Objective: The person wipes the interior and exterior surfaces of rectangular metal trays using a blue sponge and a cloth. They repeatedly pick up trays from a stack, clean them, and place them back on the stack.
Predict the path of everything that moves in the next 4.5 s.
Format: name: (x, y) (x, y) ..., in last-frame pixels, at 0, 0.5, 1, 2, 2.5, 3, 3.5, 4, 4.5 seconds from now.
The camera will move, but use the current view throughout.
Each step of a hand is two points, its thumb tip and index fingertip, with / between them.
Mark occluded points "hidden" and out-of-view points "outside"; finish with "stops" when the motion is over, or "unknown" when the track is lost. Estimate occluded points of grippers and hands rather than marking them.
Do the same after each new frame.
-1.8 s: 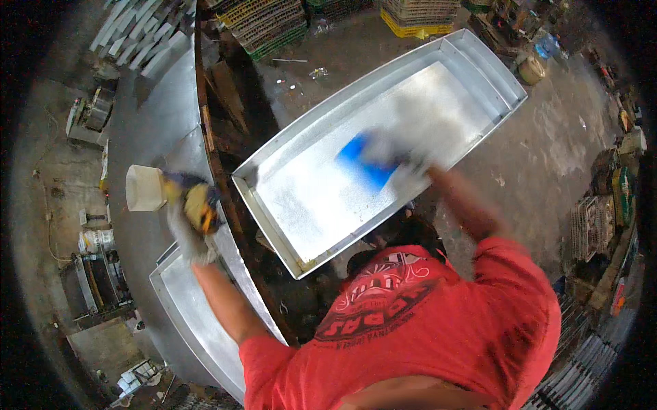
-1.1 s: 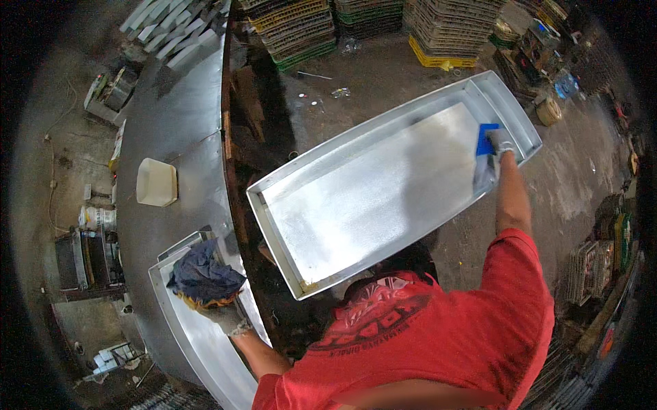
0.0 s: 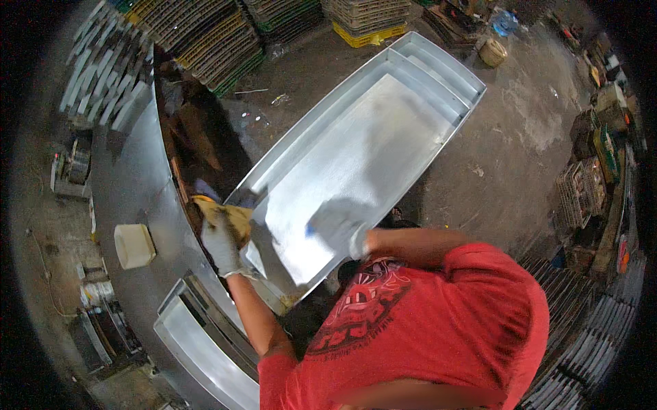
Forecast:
blue plastic scraper: (313, 229) (455, 104) (469, 108) (310, 237) (392, 148) (456, 78) (462, 91) (466, 93) (459, 87)
yellow and navy cloth: (224, 215) (264, 191) (387, 76) (248, 217) (268, 207) (302, 166) (402, 96) (399, 91) (393, 52)
left hand: (220, 211)/(216, 208) (273, 178)/(264, 189) (404, 75)/(398, 70) (244, 214)/(240, 206) (269, 196)/(248, 191) (306, 153)/(299, 156) (412, 100)/(411, 92) (410, 81)/(402, 80) (398, 51)/(393, 46)
right hand: (328, 228)/(328, 223) (453, 113)/(456, 106) (468, 108)/(466, 108) (328, 238)/(331, 226) (379, 77)/(384, 75) (454, 77)/(453, 70) (462, 96)/(463, 91) (466, 97)/(466, 96) (455, 93)/(458, 86)

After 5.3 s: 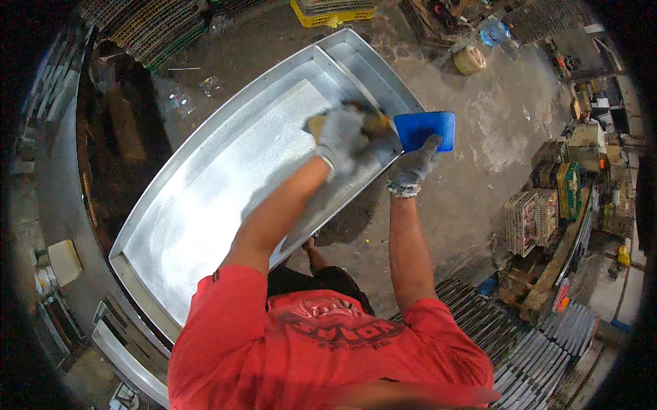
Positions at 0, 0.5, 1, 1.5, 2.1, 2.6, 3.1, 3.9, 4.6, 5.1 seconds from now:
blue plastic scraper: (425, 131) (368, 119) (379, 144) (451, 268) (373, 114) (201, 277) (440, 184) (443, 155) (182, 298) (245, 183)
yellow and navy cloth: (349, 126) (267, 247) (212, 208) (394, 148) (172, 331) (183, 204) (352, 104) (350, 188) (207, 184) (173, 185)
rectangular metal tray: (255, 182) (255, 182) (255, 182) (255, 182) (255, 182) (255, 182) (255, 182) (255, 182) (256, 181) (197, 214)
left hand: (359, 138)/(356, 129) (274, 253)/(268, 241) (199, 221)/(207, 208) (406, 152)/(400, 167) (185, 318)/(188, 310) (179, 204)/(177, 191) (351, 96)/(341, 98) (346, 220)/(342, 218) (129, 255)/(125, 250) (112, 310)/(100, 293)
right hand: (434, 136)/(427, 128) (368, 130)/(379, 120) (380, 142)/(383, 133) (453, 265)/(455, 260) (371, 115)/(379, 113) (207, 285)/(207, 272) (446, 185)/(449, 177) (444, 160)/(444, 148) (179, 296)/(185, 282) (225, 178)/(233, 145)

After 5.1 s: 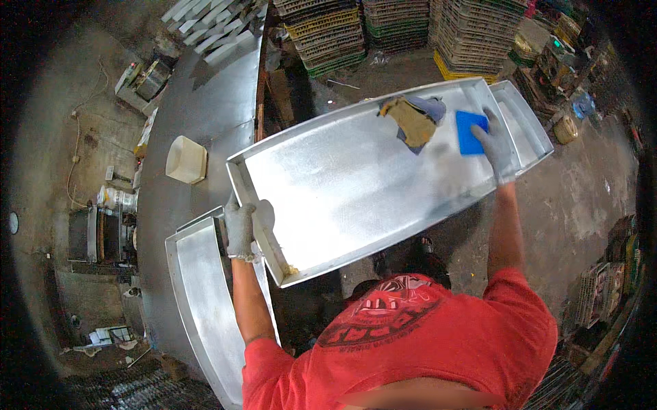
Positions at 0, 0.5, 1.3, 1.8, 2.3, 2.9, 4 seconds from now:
blue plastic scraper: (472, 133) (465, 91) (302, 110) (473, 137) (328, 77) (474, 121) (431, 153)
yellow and navy cloth: (413, 121) (450, 101) (301, 137) (442, 136) (490, 165) stops
rectangular metal tray: (368, 181) (367, 144) (393, 116) (376, 105) (386, 104) (343, 114) (348, 133)
left hand: (253, 207)/(248, 186) (241, 170)/(228, 153) (282, 132)/(275, 119) (250, 115)/(245, 100) (273, 114)/(254, 99) (192, 169)/(180, 157) (228, 199)/(203, 179)
right hand: (467, 122)/(467, 111) (456, 84)/(454, 76) (296, 119)/(286, 105) (478, 124)/(462, 114) (316, 57)/(320, 46) (470, 109)/(473, 104) (425, 138)/(423, 133)

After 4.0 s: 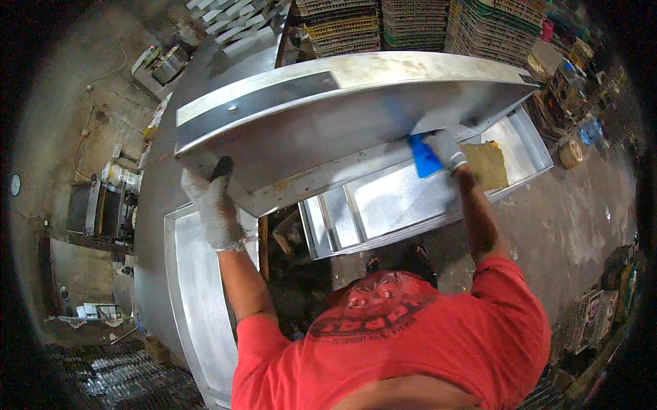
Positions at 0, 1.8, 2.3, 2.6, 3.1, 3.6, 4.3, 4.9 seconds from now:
blue plastic scraper: (427, 154) (322, 219) (401, 180) (337, 223) (357, 310) (354, 315) (480, 150) (512, 152)
rectangular metal tray: (349, 128) (406, 112) (320, 112) (230, 226) (290, 314) (285, 305) (281, 298) (281, 298)
rectangular metal tray: (205, 302) (205, 302) (205, 302) (205, 302) (205, 302) (205, 302) (284, 123) (278, 134)
left hand: (228, 164)/(209, 143) (275, 140)/(238, 92) (239, 255)/(218, 226) (243, 364)/(214, 353) outside (333, 381)/(350, 391) (345, 122)/(327, 117) (343, 110)/(321, 100)
right hand: (422, 139)/(421, 135) (315, 214)/(314, 207) (409, 167)/(402, 161) (335, 198)/(337, 209) (334, 312)/(341, 302) (334, 311)/(344, 307) (491, 133)/(479, 133) (526, 138)/(514, 142)

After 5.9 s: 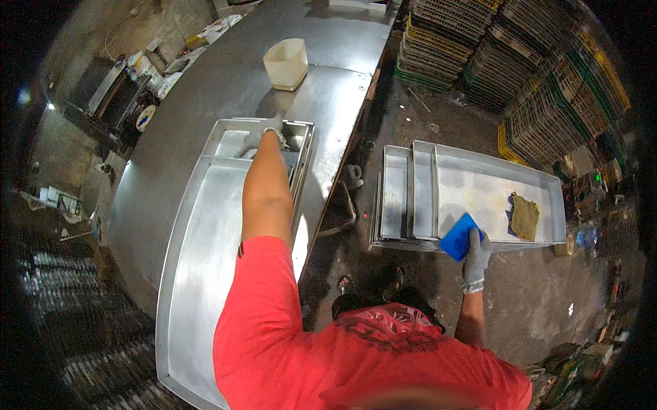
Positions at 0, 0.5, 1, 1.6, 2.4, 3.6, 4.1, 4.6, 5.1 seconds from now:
blue plastic scraper: (461, 237) (355, 154) (324, 165) (324, 167) (523, 230) (499, 246) (506, 252) (497, 229) (488, 238)
yellow and navy cloth: (523, 216) (523, 216) (523, 216) (523, 216) (519, 216) (271, 57) (280, 56) (313, 85) (325, 94)
rectangular metal tray: (224, 272) (224, 272) (221, 273) (222, 266) (206, 250) (221, 256) stops
left hand: (282, 111)/(284, 125) (293, 184)/(278, 169) (272, 255)/(264, 256) (280, 227)/(273, 229) (267, 228)/(245, 242) (288, 51)/(284, 53) (291, 49)/(288, 50) (334, 85)/(332, 85) (339, 94)/(321, 92)
right hand: (474, 229)/(469, 231) (359, 145)/(354, 132) (315, 150)/(306, 138) (313, 150)/(308, 140) (524, 213)/(528, 214) (502, 234)/(495, 232) (512, 239)/(505, 236) (501, 217)/(493, 217) (500, 231)/(493, 229)

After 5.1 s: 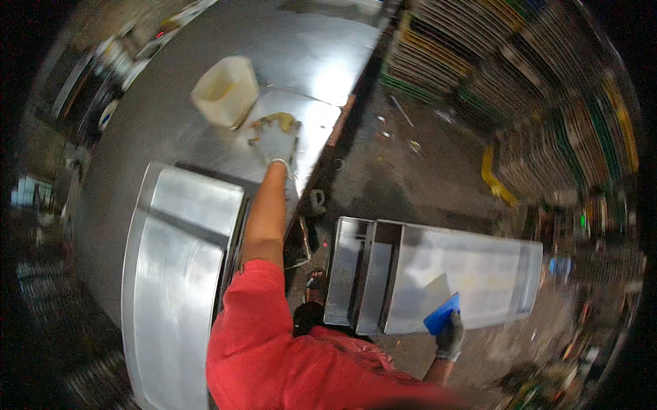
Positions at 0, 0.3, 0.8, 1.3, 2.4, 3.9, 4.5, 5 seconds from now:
blue plastic scraper: (442, 314) (450, 323) (523, 285) (470, 247) (472, 288) (523, 297) (511, 256) (516, 237)
yellow and navy cloth: (274, 130) (309, 145) (341, 276) (370, 297) (320, 288) (535, 258) (514, 293) (506, 264)
left hand: (294, 126)/(273, 120) (307, 139)/(303, 135) (299, 262)/(308, 241) (336, 287)/(345, 278) (267, 271)/(283, 263) (524, 252)/(521, 246) (491, 294)/(497, 287) (479, 243)/(473, 230)
right hand: (456, 312)/(450, 303) (462, 321)/(457, 314) (522, 284)/(522, 286) (475, 237)/(476, 234) (467, 284)/(463, 285) (524, 299)/(524, 298) (515, 257)/(511, 258) (523, 240)/(516, 241)

